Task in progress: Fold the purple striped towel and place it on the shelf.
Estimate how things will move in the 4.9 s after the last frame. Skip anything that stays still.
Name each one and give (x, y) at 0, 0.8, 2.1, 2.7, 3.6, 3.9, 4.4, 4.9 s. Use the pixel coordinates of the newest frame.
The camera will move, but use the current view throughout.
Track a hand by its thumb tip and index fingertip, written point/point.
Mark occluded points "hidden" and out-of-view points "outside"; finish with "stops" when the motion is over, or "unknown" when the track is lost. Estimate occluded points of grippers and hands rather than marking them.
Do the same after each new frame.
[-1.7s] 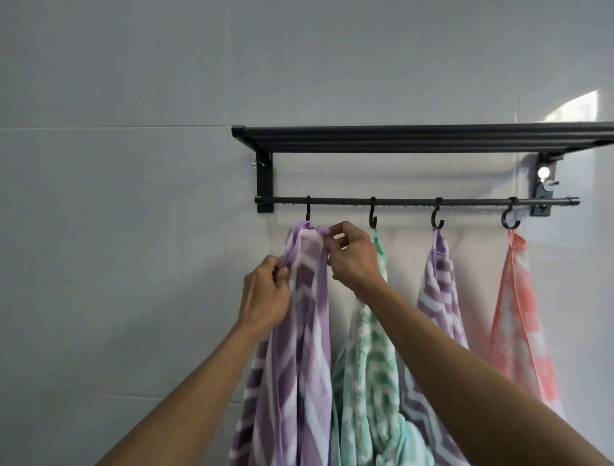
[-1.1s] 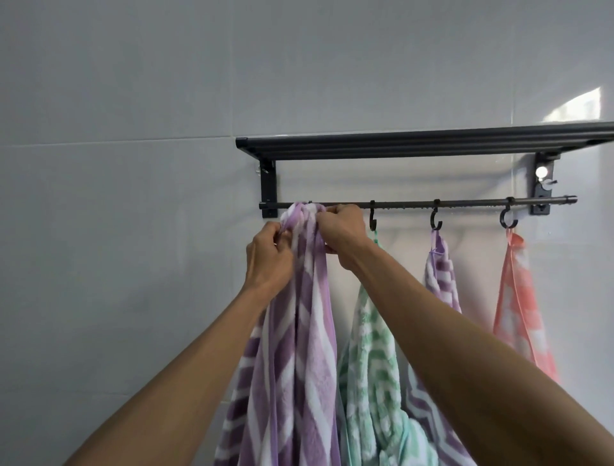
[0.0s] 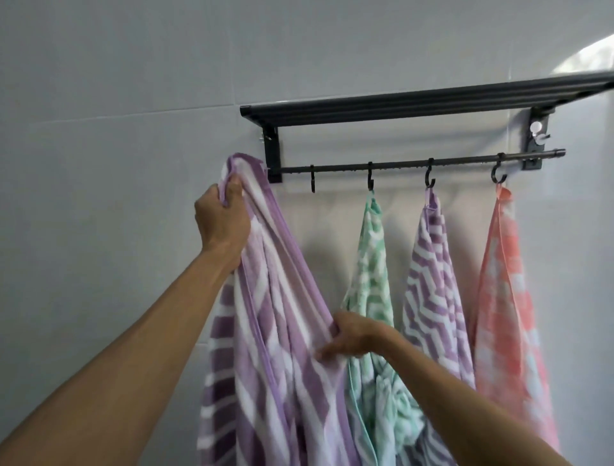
purple striped towel: (273, 351) outside outside outside outside outside outside outside
left hand: (233, 174)/(233, 204) (347, 394)/(355, 404) outside (467, 270)/(488, 273) (428, 266)/(415, 284) (606, 345)/(563, 292) (397, 289)/(397, 289) (535, 335)/(564, 344)
right hand: (317, 358)/(335, 352) (297, 340)/(321, 367) outside outside outside (594, 332)/(606, 340) outside outside

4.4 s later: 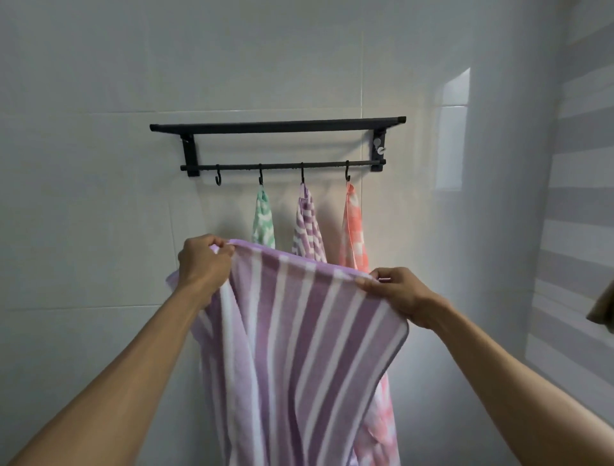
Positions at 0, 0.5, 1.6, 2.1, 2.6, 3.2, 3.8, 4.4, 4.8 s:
purple striped towel: (293, 351) (306, 368) (306, 363) (309, 365) (268, 362) (288, 345) (275, 359) (276, 373) (268, 392)
left hand: (230, 245)/(230, 245) (293, 266)/(299, 267) (278, 253)/(282, 253) (277, 264)/(285, 257) (200, 256)/(208, 255) (188, 225)/(193, 226) (172, 258)/(178, 259) (216, 345)/(198, 365) (197, 279)/(197, 287)
right hand: (354, 280)/(366, 296) (313, 276)/(319, 284) (276, 258)/(284, 265) (278, 255)/(294, 263) (337, 331)/(352, 331) (371, 223)/(362, 218) (340, 248)/(344, 251) (340, 346)/(349, 361) (326, 332)/(330, 342)

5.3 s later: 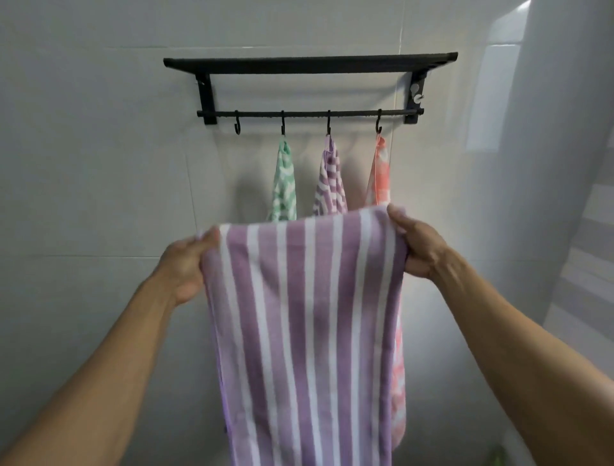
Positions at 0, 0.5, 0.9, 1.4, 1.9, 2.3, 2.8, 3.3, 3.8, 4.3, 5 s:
purple striped towel: (307, 341) (317, 354) (288, 363) (288, 363) (310, 370) (308, 374) (304, 359) (301, 355) (293, 369) (290, 328) (303, 386)
left hand: (225, 232)/(229, 237) (243, 299)/(247, 302) (222, 276)/(227, 275) (214, 289)/(218, 284) (226, 292)/(225, 293) (219, 262)/(196, 253) (214, 242)/(199, 238) (217, 245)/(210, 242) (220, 287)/(210, 261) (217, 248)/(213, 239) (223, 289)/(230, 296)
right hand: (383, 212)/(368, 223) (370, 290)/(360, 291) (361, 283)/(357, 291) (359, 281)/(356, 289) (375, 278)/(372, 283) (377, 253)/(384, 259) (377, 226)/(394, 225) (381, 239)/(382, 233) (381, 264)/(380, 251) (371, 244)/(377, 223) (379, 288)/(368, 305)

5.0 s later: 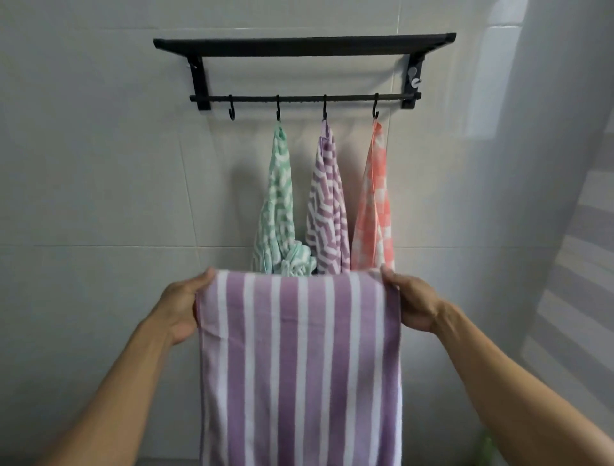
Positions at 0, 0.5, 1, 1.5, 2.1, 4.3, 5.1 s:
purple striped towel: (299, 370) (295, 356) (295, 326) (288, 343) (282, 321) (270, 255) (270, 280)
left hand: (219, 277)/(227, 284) (217, 284)/(211, 283) (217, 258)/(201, 244) (222, 297)/(215, 278) (208, 264)/(207, 280) (149, 218)/(171, 219) (157, 267)/(166, 269)
right hand: (374, 274)/(364, 291) (370, 284)/(367, 292) (364, 243)/(373, 256) (366, 279)/(364, 270) (357, 273)/(353, 285) (375, 228)/(367, 210) (363, 252)/(359, 259)

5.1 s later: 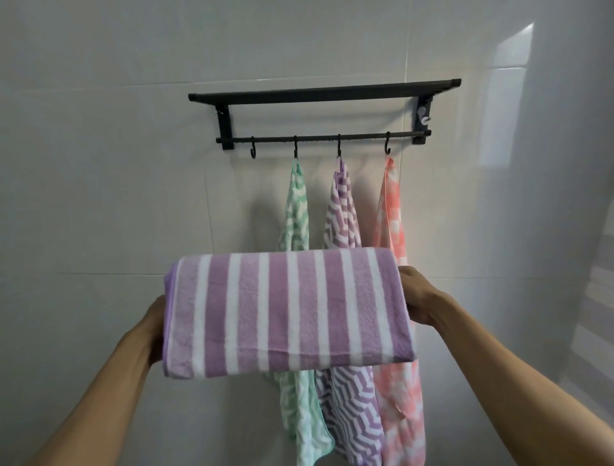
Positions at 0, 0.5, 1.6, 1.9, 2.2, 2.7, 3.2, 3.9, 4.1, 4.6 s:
purple striped towel: (288, 311) (294, 339) (243, 289) (253, 242) (249, 198) (221, 46) (231, 62) (235, 73) (241, 76) (236, 75)
left hand: (181, 297)/(190, 300) (219, 322)/(224, 327) (156, 273)/(162, 282) (150, 210)/(149, 227) (145, 169)/(138, 169) (112, 19)/(119, 16) (158, 47)/(163, 53) (164, 73)/(174, 74) (168, 79)/(178, 82) (153, 38)/(159, 60)
right hand: (378, 284)/(375, 291) (370, 308)/(376, 314) (315, 256)/(322, 265) (342, 210)/(351, 221) (336, 177)/(356, 154) (302, 20)/(300, 15) (299, 54)/(295, 59) (305, 58)/(298, 69) (310, 63)/(302, 76) (293, 41)/(301, 54)

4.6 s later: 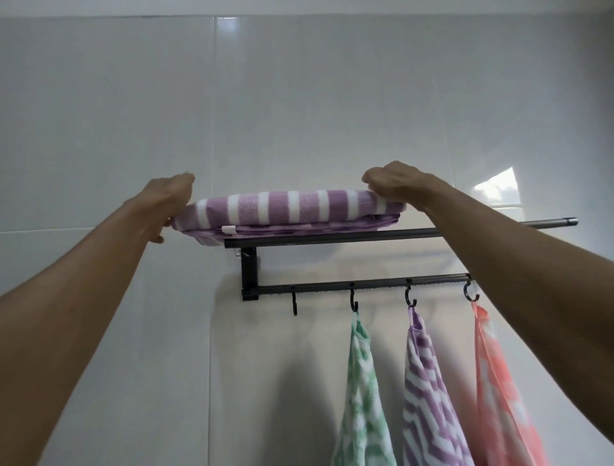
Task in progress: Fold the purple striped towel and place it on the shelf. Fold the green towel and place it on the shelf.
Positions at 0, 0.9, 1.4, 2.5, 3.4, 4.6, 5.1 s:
green chevron towel: (363, 408) (363, 408) (363, 408) outside outside hidden hidden
left hand: (188, 174)/(185, 198) (299, 365)/(303, 375) (357, 433)/(350, 435) (353, 342)/(352, 352) outside outside outside
right hand: (371, 178)/(375, 191) (471, 368)/(454, 367) (417, 398)/(411, 402) (351, 305)/(358, 300) outside outside outside

